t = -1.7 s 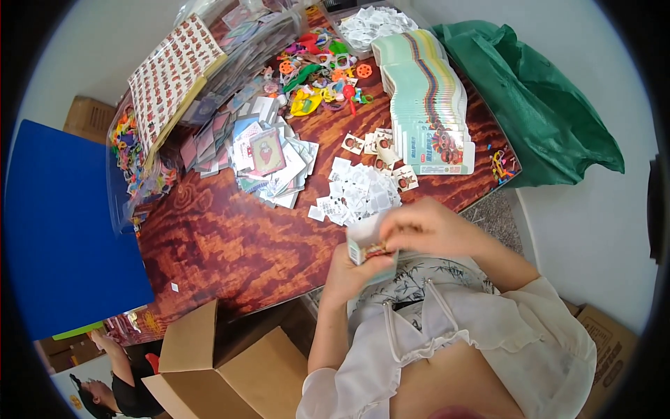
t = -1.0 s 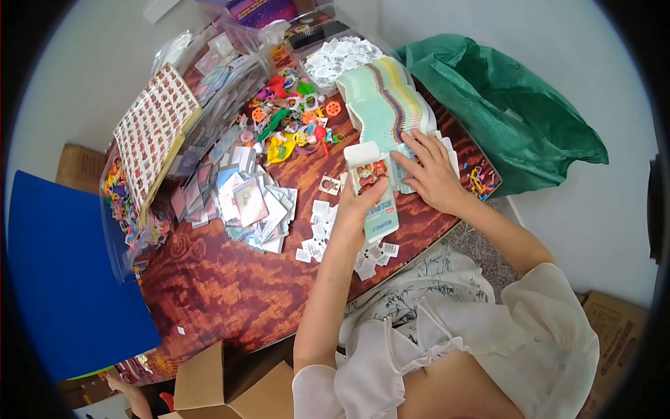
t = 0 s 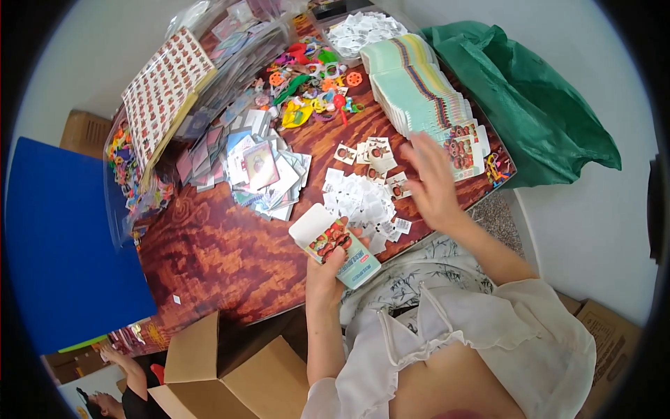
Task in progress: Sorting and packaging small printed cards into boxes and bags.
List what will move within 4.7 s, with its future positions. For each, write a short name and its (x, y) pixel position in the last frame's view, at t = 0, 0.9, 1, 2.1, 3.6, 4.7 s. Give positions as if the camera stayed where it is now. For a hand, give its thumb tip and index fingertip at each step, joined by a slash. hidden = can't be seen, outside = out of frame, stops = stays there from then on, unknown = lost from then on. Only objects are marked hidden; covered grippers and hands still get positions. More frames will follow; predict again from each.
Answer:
mint green cartoon box: (339, 249) (367, 243) (370, 245) (384, 263) (368, 251) (283, 237)
pink-bordered picture card: (260, 164) (260, 164) (260, 164) (260, 164) (260, 164) (279, 190)
left hand: (343, 248)/(342, 220) (366, 263)/(348, 230) (367, 265)/(348, 232) (374, 276)/(359, 244) (348, 261)/(324, 225) (304, 249)/(264, 232)
right hand: (406, 180)/(404, 147) (369, 238)/(378, 228) (370, 238)/(379, 229) (393, 241)/(388, 232) (372, 220)/(366, 214) (301, 176)/(300, 180)

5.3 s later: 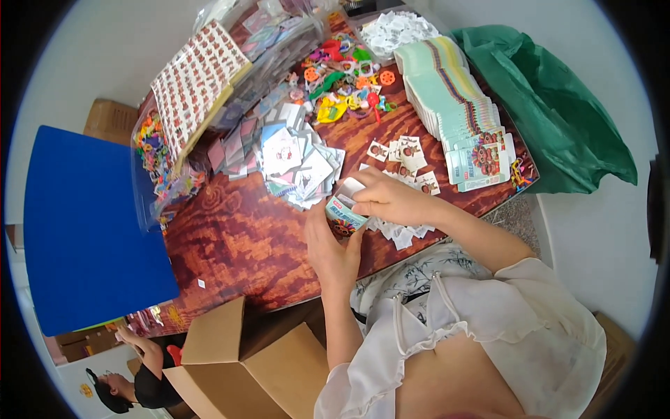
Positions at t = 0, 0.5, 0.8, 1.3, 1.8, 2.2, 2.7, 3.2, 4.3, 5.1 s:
mint green cartoon box: (344, 214) (316, 201) (322, 206) (330, 197) (332, 207) (327, 206) (305, 224) (321, 211) (322, 209) (333, 203)
red plastic toy: (374, 104) (374, 104) (373, 104) (363, 121) (320, 181) (332, 197) (322, 201) (315, 205) (318, 201) (322, 199)
small green plastic toy: hidden hidden hidden hidden (384, 107) (384, 107) (384, 107) hidden (383, 110) (367, 122)
left hand: (360, 227)/(324, 201) (336, 218)/(299, 202) (336, 220)/(301, 200) (343, 214)/(310, 192) (346, 221)/(313, 188) (342, 221)/(307, 192) (323, 227)/(294, 208) (337, 221)/(303, 195) (342, 214)/(306, 188) (342, 221)/(311, 193)
right hand: (355, 214)/(354, 207) (372, 145)/(374, 145) (377, 106)/(379, 104) (368, 126)/(365, 112) (336, 187)/(338, 180) (339, 205)/(340, 195) (374, 156)/(372, 151) (384, 118)/(382, 92) (387, 120)/(381, 104) (377, 135)/(375, 125)

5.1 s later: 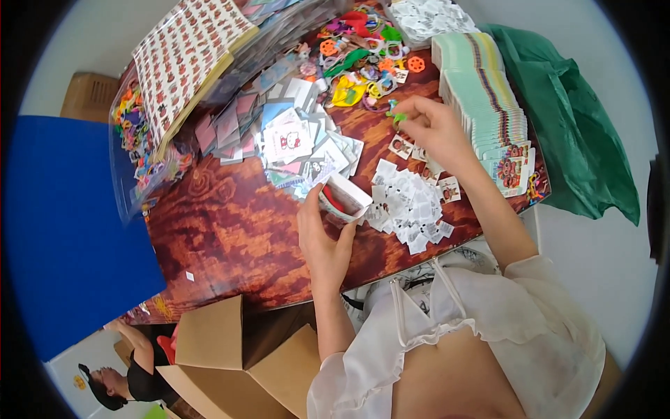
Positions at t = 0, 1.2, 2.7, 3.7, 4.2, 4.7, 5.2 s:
mint green cartoon box: (343, 201) (327, 219) (322, 226) (357, 213) (354, 219) (360, 216) (403, 231)
red plastic toy: (334, 199) (321, 218) (318, 223) hidden hidden hidden hidden
small green plastic toy: (399, 117) (341, 231) (333, 238) hidden hidden hidden hidden
small cartoon sticker: hidden (423, 150) (372, 164) (378, 178) hidden hidden hidden
left hand: (351, 221)/(318, 188) (347, 232)/(305, 207) (346, 235)/(302, 214) (363, 231)/(332, 204) (365, 227)/(331, 203) (382, 220)/(336, 201) (391, 233)/(376, 201)
right hand: (399, 128)/(398, 116) (426, 145)/(432, 144) (374, 169)/(370, 159) (370, 187)/(372, 175) (365, 210)/(362, 200) (379, 209)/(374, 195) (411, 198)/(405, 196)

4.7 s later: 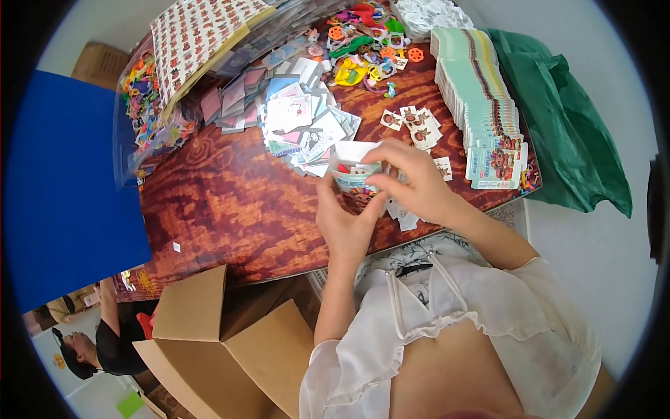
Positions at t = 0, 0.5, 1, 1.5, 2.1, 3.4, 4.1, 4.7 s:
mint green cartoon box: (355, 176) (392, 197) (388, 202) (382, 203) (395, 192) (238, 188) (235, 196) (235, 196)
mint green cartoon box: (495, 166) (495, 166) (495, 166) (495, 166) (495, 166) (503, 165) (460, 182) (393, 198)
left hand: (376, 193)/(332, 170) (383, 204)/(370, 173) (376, 204)/(357, 180) (371, 209)/(358, 179) (384, 194)/(375, 166) (232, 187)/(224, 171) (330, 201)/(299, 172) (408, 237)/(404, 196)
right hand: (374, 175)/(370, 160) (405, 169)/(399, 167) (389, 183)/(390, 175) (398, 192)/(390, 182) (405, 178)/(393, 169) (498, 184)/(499, 150) (459, 189)/(461, 184) (400, 199)/(402, 186)

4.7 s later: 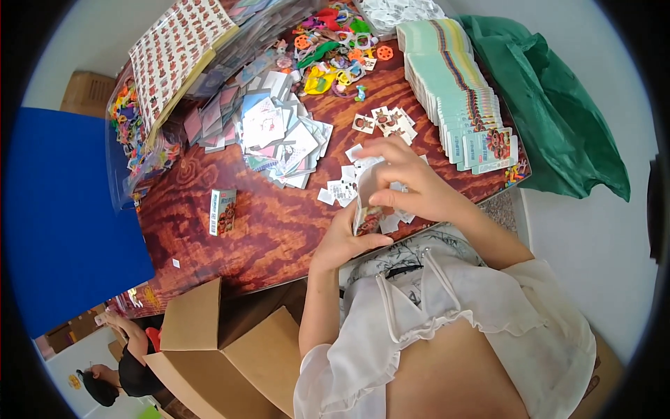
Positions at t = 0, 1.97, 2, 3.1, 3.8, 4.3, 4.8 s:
mint green cartoon box: (367, 202) (379, 218) (378, 218) (276, 206) (304, 205) (321, 196) (315, 193)
pink Hello Kitty card: (263, 125) (263, 125) (263, 125) (266, 125) (337, 175) (336, 184) hidden
left hand: (389, 239)/(383, 198) (367, 217)/(343, 183) (366, 217)/(343, 183) (310, 215)/(264, 195) (322, 216)/(289, 188) (338, 207)/(301, 179) (337, 202)/(301, 175)
right hand: (375, 203)/(377, 189) (386, 196)/(378, 189) (387, 198)/(377, 190) (284, 127)/(273, 106) (345, 166)/(348, 161) (336, 182)/(341, 177) (323, 183)/(328, 181)

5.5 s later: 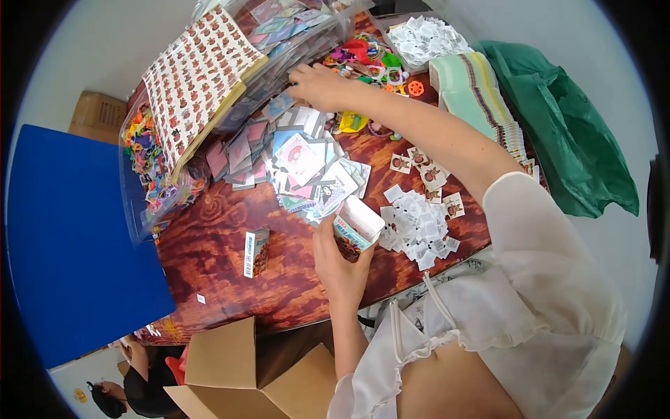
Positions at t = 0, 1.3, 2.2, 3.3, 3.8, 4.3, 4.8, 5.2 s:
mint green cartoon box: (356, 229) (352, 229) (368, 260) (382, 234) (377, 232) (377, 236) (380, 223) (332, 224)
clear packet with pink trinket: hidden hidden (398, 204) (408, 220) (398, 226) hidden hidden hidden
left hand: (370, 240)/(333, 215) (375, 234)/(331, 215) (395, 287)/(364, 232) (400, 248)/(364, 220) (391, 247)/(357, 219) (391, 247)/(361, 218) (385, 238)/(358, 209) (356, 229)/(308, 220)
right hand: (301, 98)/(294, 91) (374, 219)/(359, 211) (401, 193)/(393, 176) (410, 210)/(404, 201) (400, 225)/(397, 215) (388, 226)/(384, 220) (390, 211)/(381, 179) (409, 209)/(411, 200)

